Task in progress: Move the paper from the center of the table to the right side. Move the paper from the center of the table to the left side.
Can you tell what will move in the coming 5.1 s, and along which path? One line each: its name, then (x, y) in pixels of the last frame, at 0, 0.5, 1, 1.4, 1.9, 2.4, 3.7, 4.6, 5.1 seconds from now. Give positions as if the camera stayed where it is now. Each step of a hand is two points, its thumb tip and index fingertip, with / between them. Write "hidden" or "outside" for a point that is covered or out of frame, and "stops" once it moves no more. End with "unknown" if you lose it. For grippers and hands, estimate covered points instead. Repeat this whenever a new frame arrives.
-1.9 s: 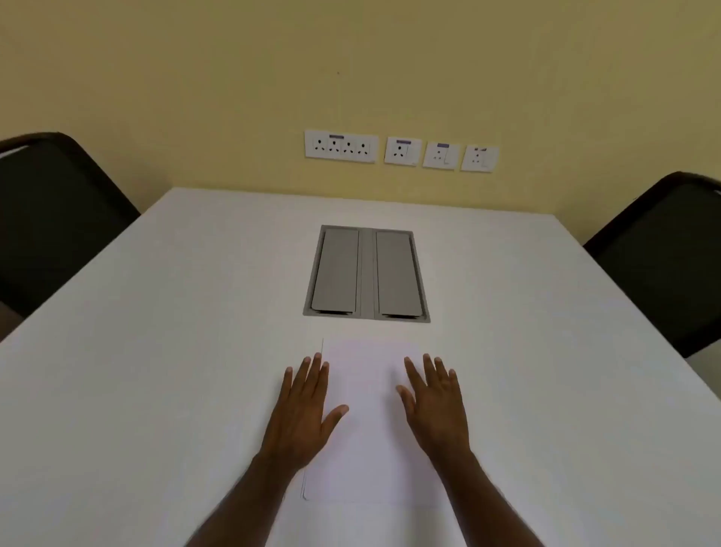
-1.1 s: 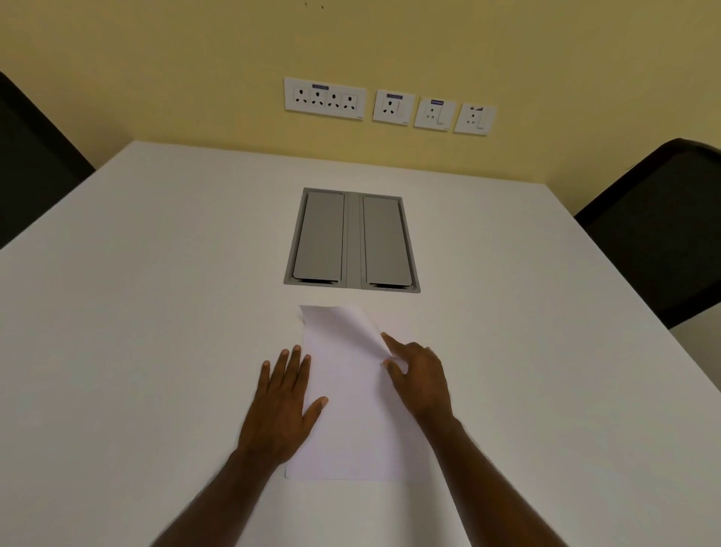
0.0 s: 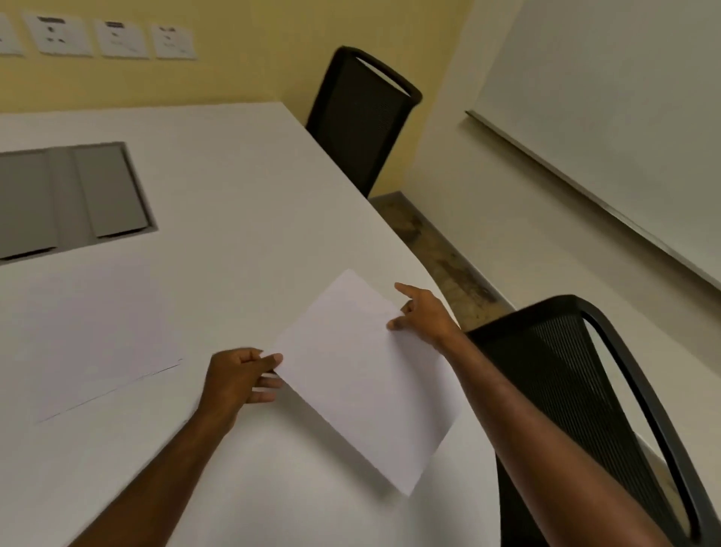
white paper sheet: (366, 378) (386, 390) (384, 399) (384, 399) (384, 399) (384, 399) (384, 399) (384, 399) hidden
white paper sheet: (101, 335) (101, 335) (101, 335) (101, 335) (101, 335) (108, 326) outside outside outside
left hand: (281, 359)/(272, 363) (326, 394)/(324, 404) (275, 389)/(283, 389) (95, 344)/(86, 322) (64, 333)/(35, 316) (67, 334)/(25, 314) outside unknown
right hand: (386, 327)/(397, 285) (384, 334)/(400, 314) (376, 340)/(372, 307) (235, 311)/(220, 285) (126, 271)/(139, 251) (114, 279)/(118, 269) outside outside unknown

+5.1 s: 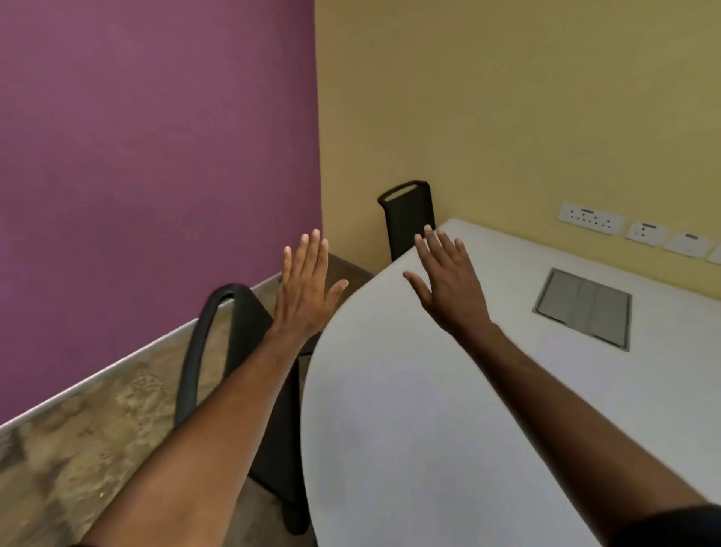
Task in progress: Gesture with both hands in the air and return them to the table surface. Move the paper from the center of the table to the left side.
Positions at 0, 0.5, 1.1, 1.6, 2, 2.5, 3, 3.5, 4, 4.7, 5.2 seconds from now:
left hand: (343, 278)/(321, 241) (145, 155)/(93, 99) outside (10, 68)/outside (117, 34)/outside (219, 41)/(209, 13) (316, 52)/(315, 28) (413, 54)/(417, 31) (502, 103)/(515, 81) (559, 234)/(584, 223) (559, 321)/(586, 317)
right hand: (409, 272)/(422, 236) (238, 138)/(261, 76) outside (76, 50)/(99, 8) (159, 40)/(176, 8) (249, 48)/(265, 27) (334, 57)/(349, 37) (430, 62)/(449, 40) (515, 102)/(539, 82) (559, 238)/(585, 240) (555, 350)/(563, 356)

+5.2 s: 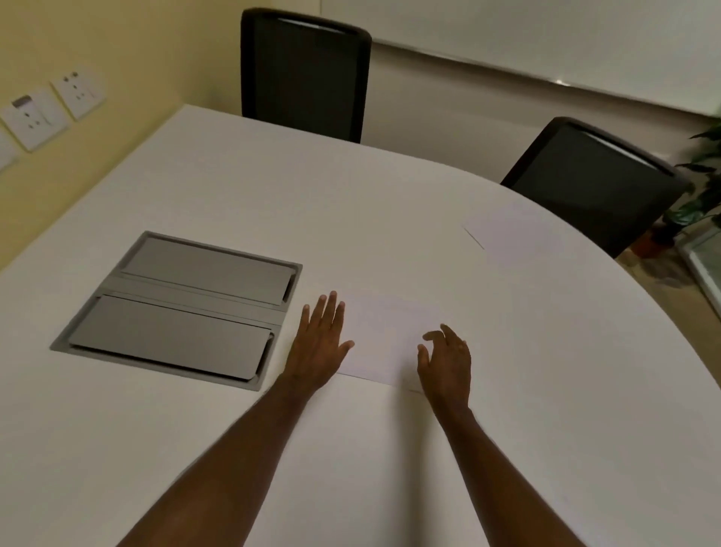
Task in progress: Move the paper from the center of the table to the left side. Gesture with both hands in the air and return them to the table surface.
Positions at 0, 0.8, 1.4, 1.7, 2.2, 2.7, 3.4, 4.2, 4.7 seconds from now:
white paper sheet: (388, 341) (378, 334) (336, 350) (192, 457) outside outside outside hidden hidden
left hand: (351, 340)/(340, 300) (353, 350)/(337, 316) (251, 345)/(219, 314) (66, 523)/(16, 478) outside outside outside (525, 441)/(550, 285) unknown
right hand: (423, 349)/(426, 340) (419, 334)/(420, 316) (390, 342)/(389, 295) (253, 392)/(270, 327) (68, 514)/(80, 454) (48, 516)/(65, 462) outside/(6, 279) outside unknown

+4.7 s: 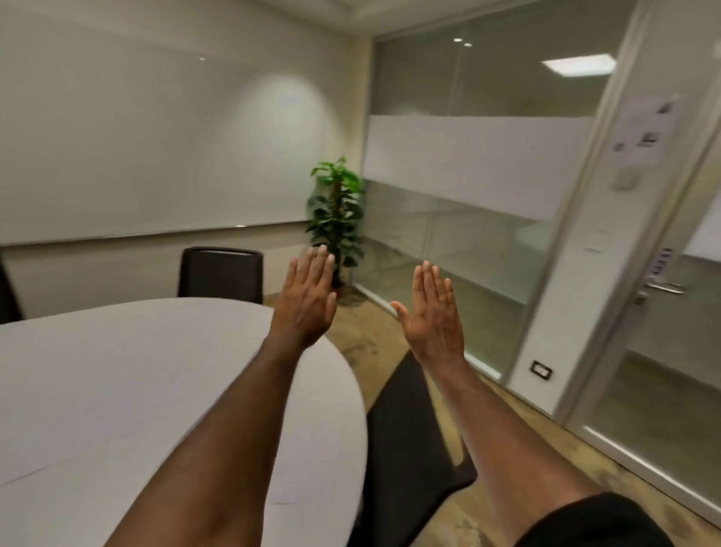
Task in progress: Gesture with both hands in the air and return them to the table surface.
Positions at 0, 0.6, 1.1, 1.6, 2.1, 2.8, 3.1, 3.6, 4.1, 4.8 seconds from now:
left hand: (333, 294)/(328, 257) (480, 268)/(472, 240) (491, 237)/(485, 216) (473, 204)/(465, 187) (395, 178)/(389, 163) (333, 163)/(328, 150) (307, 159)/(301, 147) (235, 148)/(227, 135) (165, 149)/(155, 136) (36, 148)/(21, 134)
right hand: (395, 303)/(423, 271) (538, 280)/(563, 255) (526, 237)/(539, 220) (501, 205)/(506, 191) (425, 175)/(431, 161) (352, 162)/(356, 150) (322, 158)/(324, 146) (254, 146)/(256, 133) (184, 145)/(183, 132) (55, 138)/(45, 122)

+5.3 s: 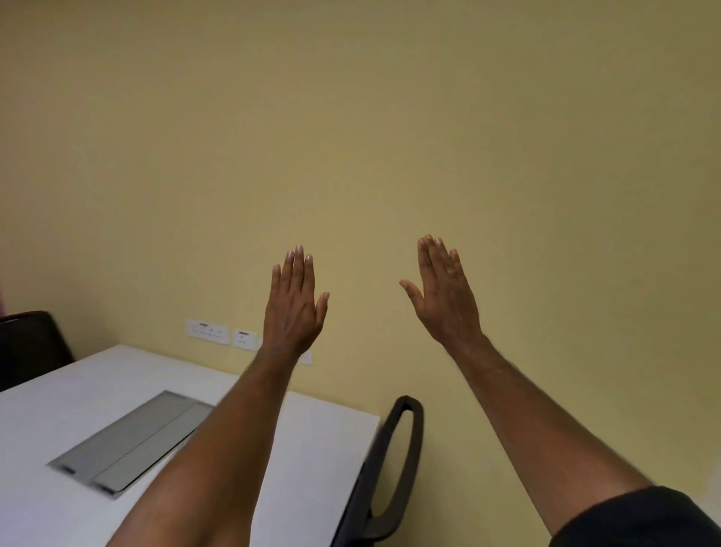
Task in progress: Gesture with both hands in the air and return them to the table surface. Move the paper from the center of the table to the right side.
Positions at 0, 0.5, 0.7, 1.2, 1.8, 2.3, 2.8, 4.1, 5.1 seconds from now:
white paper sheet: hidden hidden hidden outside outside outside outside (86, 494) (266, 487)
left hand: (323, 293)/(304, 260) (210, 300)/(179, 271) (137, 321)/(102, 293) outside outside outside outside (46, 500)/(17, 539) (245, 500)/(244, 513)
right hand: (405, 280)/(425, 243) (281, 279)/(290, 249) (224, 291)/(233, 261) (107, 358)/(116, 327) (12, 446)/(20, 421) (6, 506)/(19, 483) (9, 518)/(24, 500) (156, 474)/(155, 481) (286, 450)/(286, 454)

